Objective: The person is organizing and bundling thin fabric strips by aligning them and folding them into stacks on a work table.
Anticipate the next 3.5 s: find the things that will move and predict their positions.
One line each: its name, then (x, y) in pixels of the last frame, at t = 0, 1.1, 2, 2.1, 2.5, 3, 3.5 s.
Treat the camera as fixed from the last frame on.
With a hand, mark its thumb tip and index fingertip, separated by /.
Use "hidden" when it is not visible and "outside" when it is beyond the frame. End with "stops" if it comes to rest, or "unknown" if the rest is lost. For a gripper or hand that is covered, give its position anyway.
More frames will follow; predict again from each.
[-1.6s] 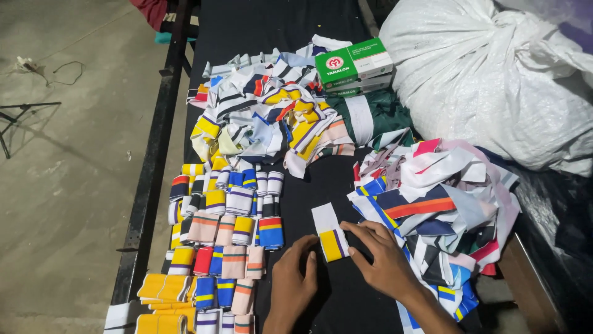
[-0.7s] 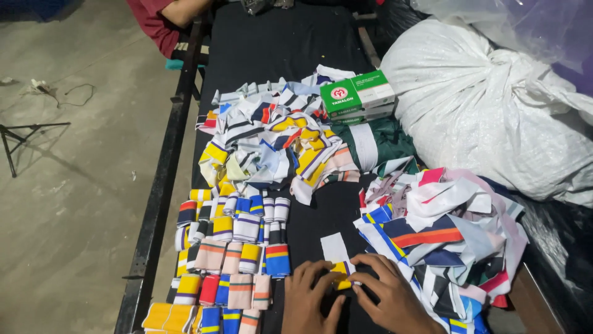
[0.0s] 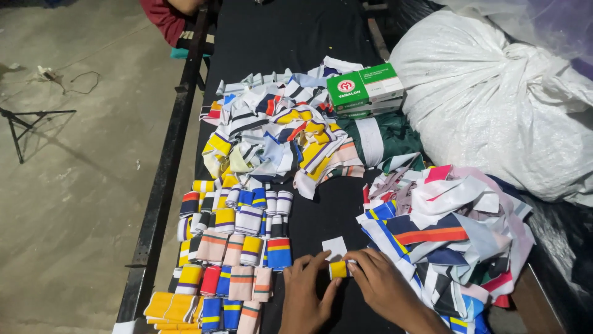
left hand: (339, 278)/(330, 251) (330, 280)/(329, 254) (339, 284)/(339, 271) (340, 284)/(340, 273) (346, 289)/(340, 274) (339, 279)/(335, 271) (335, 281)/(332, 275)
right hand: (352, 265)/(344, 261) (347, 272)/(341, 262) (352, 271)/(347, 266) (353, 271)/(345, 262) (356, 268)/(346, 259) (348, 273)/(340, 264) (346, 286)/(341, 266)

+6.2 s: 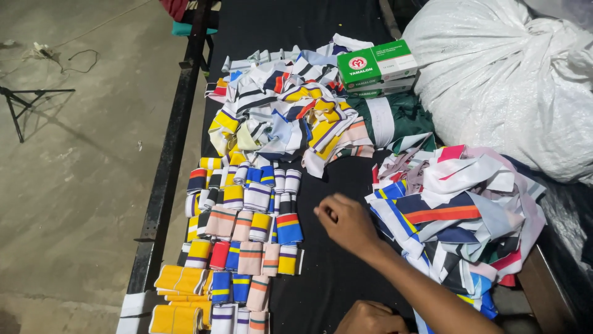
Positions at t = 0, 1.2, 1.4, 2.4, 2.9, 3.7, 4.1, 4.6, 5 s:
yellow and white fabric strip with purple stripe: (326, 146) (343, 140) (346, 225) (355, 218) (352, 206) (376, 216) (415, 194) (396, 139) (378, 206)
left hand: (410, 330)/outside (371, 277)/(370, 278) (352, 268)/(330, 232) (364, 278)/(371, 262) (372, 296)/(385, 302) (394, 313)/(385, 312) (401, 327)/(407, 313) (385, 288)/(381, 268) (364, 266)/(367, 246)
right hand: (317, 210)/(322, 215) (369, 167)/(365, 156) (367, 267)/(358, 271) (426, 244)/(415, 229) (346, 239)/(349, 238) (388, 245)/(369, 218) (412, 173)/(395, 139) (379, 41)/outside (346, 158)/(342, 159)

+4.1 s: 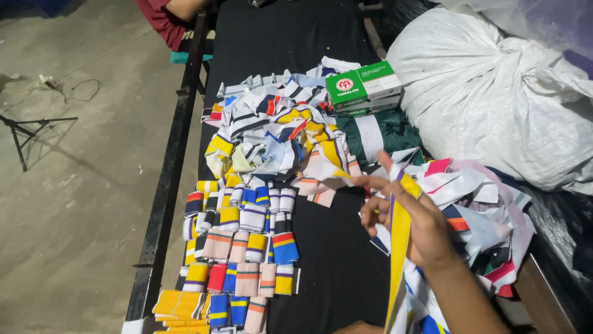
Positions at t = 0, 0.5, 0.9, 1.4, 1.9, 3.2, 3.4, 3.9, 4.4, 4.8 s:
yellow and white fabric strip with purple stripe: (402, 204) (382, 152) (370, 217) (366, 205) (365, 207) (364, 212) (361, 211) (360, 215) (356, 220) (356, 219)
left hand: outside/(405, 323) (380, 299)/(377, 278) (358, 277)/(361, 257) (354, 266)/(342, 230) (348, 266)/(343, 232) (367, 280)/(350, 241) (361, 287)/(348, 242) (358, 288)/(351, 244) (346, 290)/(352, 274) (351, 286)/(349, 274)
right hand: (394, 185)/(379, 153) (360, 61)/(383, 14) (335, 171)/(332, 172) (365, 281)/(372, 273) (366, 314)/(358, 314) (364, 318)/(361, 315) (373, 316)/(370, 315) (369, 294)/(366, 287) (366, 284)/(363, 276) (378, 306)/(365, 294)

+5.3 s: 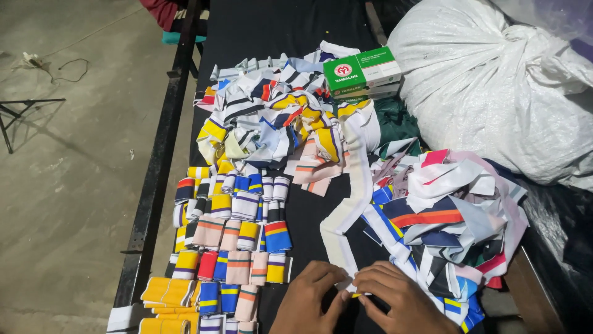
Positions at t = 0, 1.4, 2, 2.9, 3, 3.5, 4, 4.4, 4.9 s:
yellow and white fabric strip with purple stripe: (345, 215) (349, 233) (353, 238) (351, 237) (351, 237) (350, 234) stops
left hand: (351, 288)/(348, 276) (341, 286)/(341, 283) (340, 282)/(339, 279) (329, 281)/(332, 266) (329, 283)/(331, 269) (332, 283)/(334, 271) (331, 289)/(346, 259) (328, 274)/(330, 243) (335, 277)/(340, 253)
right hand: (357, 297)/(350, 289) (355, 304)/(352, 288) (351, 312)/(350, 310) (365, 275)/(360, 252) (366, 275)/(358, 252) (351, 303)/(351, 287) (360, 283)/(356, 278) (370, 262)/(369, 237) (358, 261)/(354, 241)

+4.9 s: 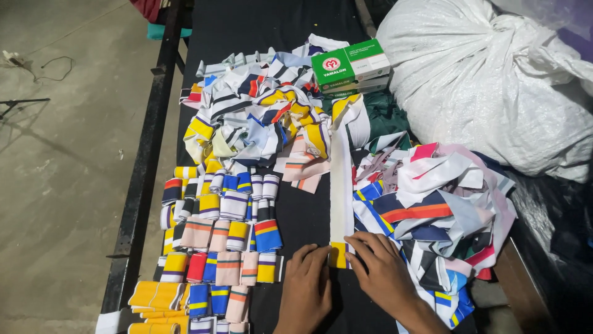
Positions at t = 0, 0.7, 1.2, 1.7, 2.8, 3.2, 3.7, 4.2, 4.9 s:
yellow and white fabric strip with purple stripe: (341, 227) (340, 206) (339, 208) (338, 220) (338, 225) (337, 229) (335, 229) stops
right hand: (349, 257)/(344, 237) (354, 231)/(346, 212) (344, 242)/(344, 239) (347, 257)/(343, 253) (345, 270)/(341, 263) (343, 264)/(341, 258) (341, 270)/(337, 257) stops

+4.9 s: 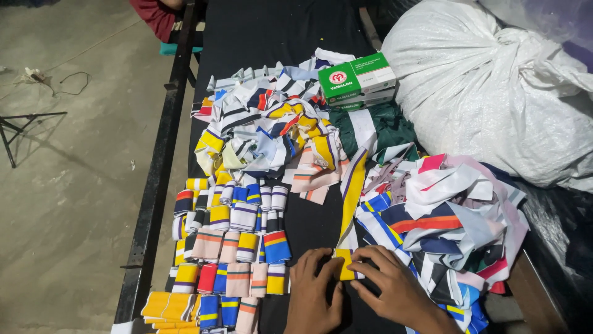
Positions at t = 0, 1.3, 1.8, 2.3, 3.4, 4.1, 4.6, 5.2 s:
yellow and white fabric strip with purple stripe: (346, 245) (346, 242) (345, 243) (345, 250) (345, 253) (350, 254) (351, 268) (350, 257)
left hand: (341, 285)/(342, 262) (337, 282)/(337, 256) (339, 277)/(332, 247) (341, 281)/(343, 270) (330, 290)/(335, 258) (343, 274)/(349, 255) (340, 223)/(333, 204) (334, 179)/(334, 160)
right hand: (353, 282)/(348, 268) (345, 276)/(342, 256) (350, 274)/(346, 266) (350, 283)/(347, 272) (350, 280)/(346, 272) (351, 309)/(343, 299) (362, 321)/(353, 313) (360, 320)/(354, 315)

